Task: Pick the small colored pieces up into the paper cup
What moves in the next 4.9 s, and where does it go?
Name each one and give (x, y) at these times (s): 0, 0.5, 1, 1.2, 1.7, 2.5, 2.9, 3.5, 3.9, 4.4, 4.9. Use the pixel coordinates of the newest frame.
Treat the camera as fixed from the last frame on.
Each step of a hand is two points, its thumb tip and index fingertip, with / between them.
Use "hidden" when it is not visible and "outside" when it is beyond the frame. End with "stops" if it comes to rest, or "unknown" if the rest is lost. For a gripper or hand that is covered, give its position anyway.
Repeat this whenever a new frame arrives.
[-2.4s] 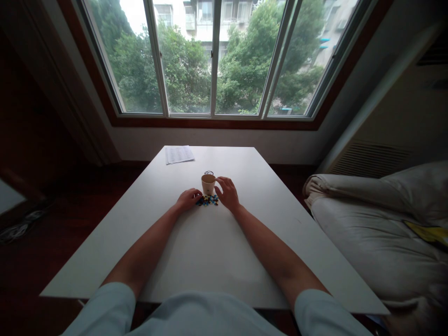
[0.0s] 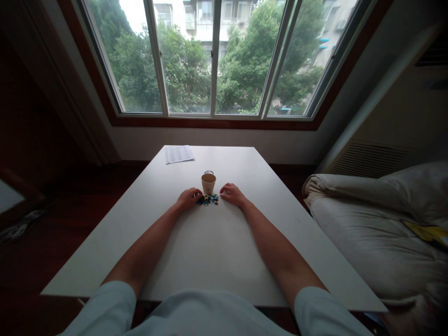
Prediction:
small colored piece: hidden (219, 193) (220, 189) (217, 180) (213, 179) hidden hidden hidden hidden hidden hidden
right hand: (223, 196)/(221, 194) (221, 195)/(219, 195) (222, 190)/(220, 191) (219, 181)/(218, 181) (215, 180)/(214, 179) (220, 195)/(217, 194) stops

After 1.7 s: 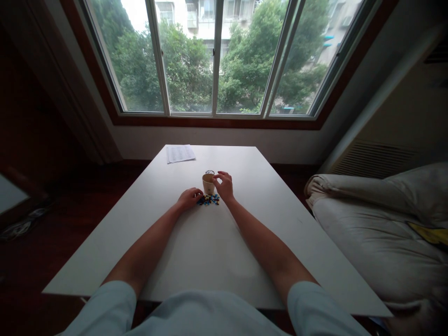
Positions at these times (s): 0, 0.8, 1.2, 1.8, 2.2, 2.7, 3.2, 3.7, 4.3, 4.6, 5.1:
small colored piece: hidden hidden hidden hidden hidden (216, 192) (217, 191) (219, 185) (214, 176) (213, 178) hidden
right hand: (214, 179)/(213, 178) (220, 194)/(216, 194) (220, 193)/(217, 193) (221, 194)/(217, 193) (219, 194)/(217, 193) (219, 194)/(217, 193) (219, 193)/(218, 193) (220, 186)/(219, 185) (215, 177)/(215, 176) stops

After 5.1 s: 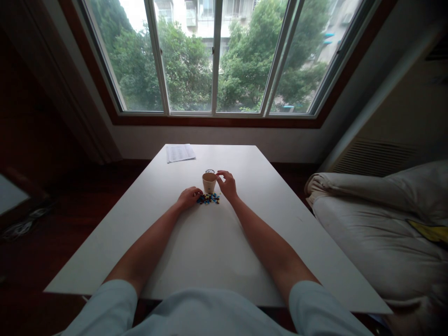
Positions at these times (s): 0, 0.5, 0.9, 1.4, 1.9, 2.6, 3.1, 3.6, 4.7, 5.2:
small colored piece: hidden hidden hidden hidden hidden hidden hidden (198, 191) (200, 184) (204, 177)
left hand: (200, 194)/(203, 194) (198, 195)/(202, 196) (200, 196)/(201, 196) (200, 196)/(200, 196) (200, 195)/(201, 196) (196, 193)/(201, 193) (197, 194)/(201, 194) (197, 193)/(200, 194) (200, 185)/(200, 185) (204, 179)/(206, 178)
right hand: (218, 176)/(216, 175) (222, 189)/(221, 189) (222, 195)/(220, 195) (221, 193)/(219, 193) (219, 193)/(217, 193) (220, 195)/(217, 194) (220, 194)/(218, 194) (222, 190)/(221, 188) stops

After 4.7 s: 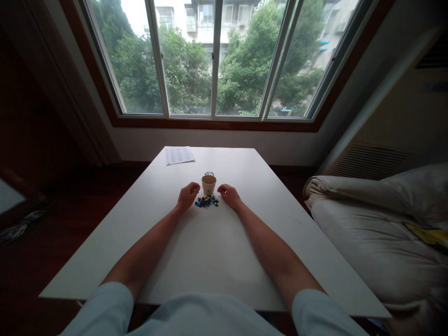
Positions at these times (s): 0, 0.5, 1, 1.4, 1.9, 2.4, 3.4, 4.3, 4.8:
small colored piece: (199, 187) (204, 180) (211, 185) hidden hidden hidden hidden hidden hidden
small colored piece: (218, 190) (217, 191) (218, 191) (218, 191) (217, 191) (219, 182) hidden hidden hidden
left hand: (199, 188)/(200, 188) (204, 182)/(206, 181) (209, 188)/(214, 188) (210, 189)/(216, 187) (209, 193)/(213, 181) (197, 188)/(198, 178) (194, 205)/(196, 202) (195, 203)/(196, 202) (196, 199)/(196, 199)
right hand: (223, 191)/(218, 192) (223, 192)/(218, 193) (222, 192)/(218, 193) (222, 192)/(218, 193) (222, 192)/(218, 193) (223, 184)/(218, 182) (218, 186)/(215, 179) (218, 200)/(217, 200) (220, 200)/(218, 199)

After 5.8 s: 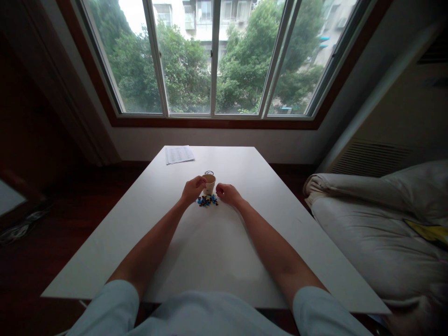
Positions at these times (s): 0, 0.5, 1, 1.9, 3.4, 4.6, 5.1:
left hand: (204, 184)/(206, 183) (205, 186)/(207, 177) (208, 191)/(210, 179) (194, 186)/(195, 180) (203, 197)/(204, 195) stops
right hand: (219, 193)/(218, 193) (222, 186)/(218, 185) (222, 185)/(217, 184) (213, 187)/(210, 177) (220, 196)/(220, 195) (223, 191)/(217, 190) (220, 194)/(218, 193)

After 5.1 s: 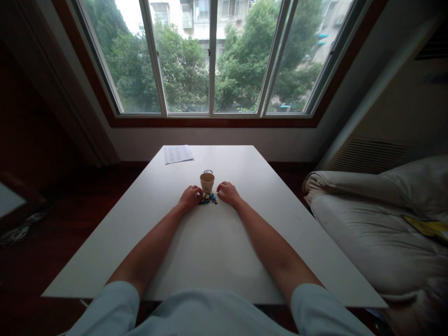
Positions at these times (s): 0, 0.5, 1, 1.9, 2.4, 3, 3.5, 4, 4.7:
small colored piece: hidden hidden hidden hidden hidden (217, 191) (218, 180) (215, 178) hidden
left hand: (201, 196)/(203, 196) (200, 195)/(201, 195) (199, 194)/(201, 194) (200, 194)/(202, 194) (199, 194)/(201, 194) (199, 194)/(201, 194) (200, 194)/(201, 194) (200, 194)/(202, 195) (195, 186)/(199, 185)
right hand: (219, 193)/(218, 192) (219, 191)/(218, 191) (220, 185)/(217, 186) (214, 187)/(210, 177) (221, 184)/(217, 180) (219, 192)/(217, 192) (220, 180)/(219, 180) (216, 178)/(216, 178) (220, 185)/(218, 185)

